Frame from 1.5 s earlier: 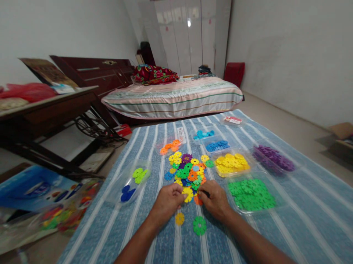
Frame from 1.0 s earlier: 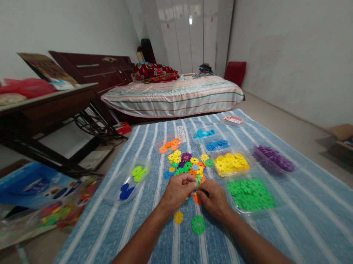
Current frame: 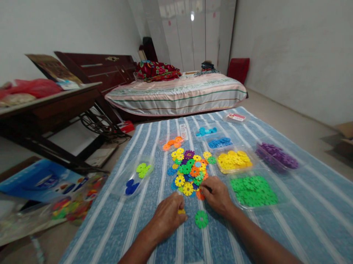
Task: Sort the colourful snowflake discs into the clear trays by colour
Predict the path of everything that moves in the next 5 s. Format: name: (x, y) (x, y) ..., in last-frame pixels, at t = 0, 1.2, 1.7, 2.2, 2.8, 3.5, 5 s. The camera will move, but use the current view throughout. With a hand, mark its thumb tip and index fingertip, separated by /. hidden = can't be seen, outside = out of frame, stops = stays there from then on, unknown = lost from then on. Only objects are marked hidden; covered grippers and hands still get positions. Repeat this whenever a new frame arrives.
left hand: (181, 217)/(182, 211) (201, 216)/(199, 215) (205, 222)/(202, 221) (212, 188)/(213, 190) (175, 191)/(177, 192) (193, 198)/(193, 202) (196, 194)/(197, 196)

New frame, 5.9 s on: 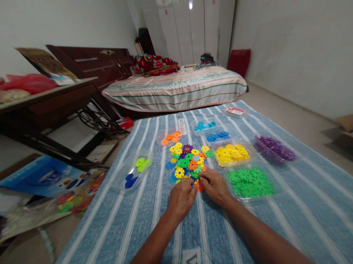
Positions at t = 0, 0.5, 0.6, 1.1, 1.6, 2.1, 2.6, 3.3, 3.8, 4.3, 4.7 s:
dark blue snowflake disc: hidden hidden hidden hidden hidden hidden (193, 178) (193, 178) (193, 178) (193, 178) (197, 186)
left hand: (193, 188)/(194, 189) (195, 189)/(195, 188) (194, 187)/(195, 187) (196, 181)/(198, 178) (193, 177)/(193, 180) (211, 167)/(212, 164) (180, 182)/(180, 183) (184, 185)/(180, 189) (197, 159)/(196, 159) (194, 180)/(192, 180) (195, 185)/(193, 185)

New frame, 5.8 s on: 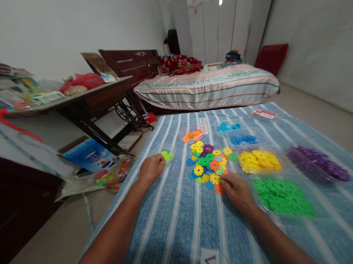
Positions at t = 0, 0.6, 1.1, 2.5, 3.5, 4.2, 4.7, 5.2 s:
yellow snowflake disc: (215, 178) (215, 178) (215, 178) (215, 178) (215, 178) (214, 175) (213, 180) (222, 169)
left hand: (163, 162)/(164, 164) (200, 173)/(196, 171) (200, 171)/(197, 172) (204, 180)/(204, 180) (211, 169)/(210, 173) (216, 178)/(212, 180) (214, 178)/(211, 180) (220, 167)/(220, 170)

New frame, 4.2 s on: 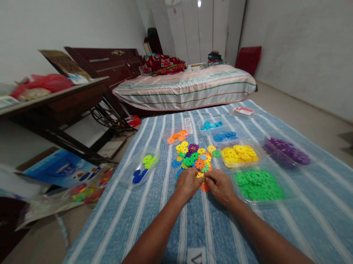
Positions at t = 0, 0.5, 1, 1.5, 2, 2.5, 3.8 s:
yellow snowflake disc: (200, 175) (199, 181) (206, 169) (214, 169) (222, 169) (224, 170) hidden
left hand: (201, 178)/(198, 180) (199, 178)/(196, 181) (204, 166)/(204, 169) (218, 162)/(222, 162) (202, 166)/(204, 169) (217, 168)/(222, 171) (212, 154)/(216, 155)

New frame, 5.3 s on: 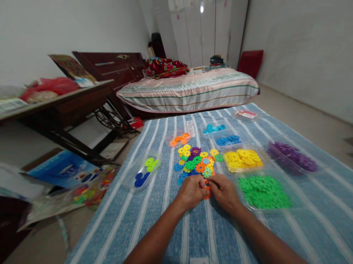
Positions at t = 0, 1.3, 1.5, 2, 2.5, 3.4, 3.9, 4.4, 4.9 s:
orange snowflake disc: (207, 193) (206, 182) (206, 184) (195, 175) (185, 167) hidden hidden hidden hidden
left hand: (205, 190)/(202, 191) (205, 184)/(207, 183) (204, 187)/(205, 188) (200, 189)/(204, 189) (180, 166)/(183, 171) (191, 153)/(194, 155) (209, 157)/(213, 155) (204, 165)/(207, 165) (184, 155)/(182, 151)
right hand: (211, 182)/(205, 183) (210, 181)/(205, 181) (210, 181)/(206, 182) (211, 180)/(207, 179) (206, 173)/(204, 168) (200, 164)/(200, 168) (205, 161)/(203, 167) (205, 161)/(202, 160) (203, 161)/(201, 160)

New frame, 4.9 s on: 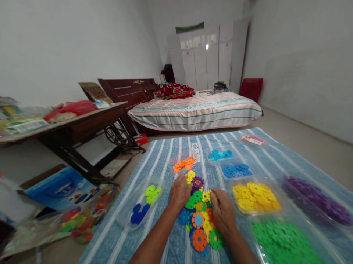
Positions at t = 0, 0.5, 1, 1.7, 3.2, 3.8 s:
yellow snowflake disc: (188, 181) (189, 183) (190, 180) (230, 188) hidden hidden
left hand: (191, 183)/(189, 177) (188, 183)/(191, 183) (190, 182)/(188, 183) (225, 189)/(223, 188) (193, 178)/(192, 176) (209, 177)/(211, 175)

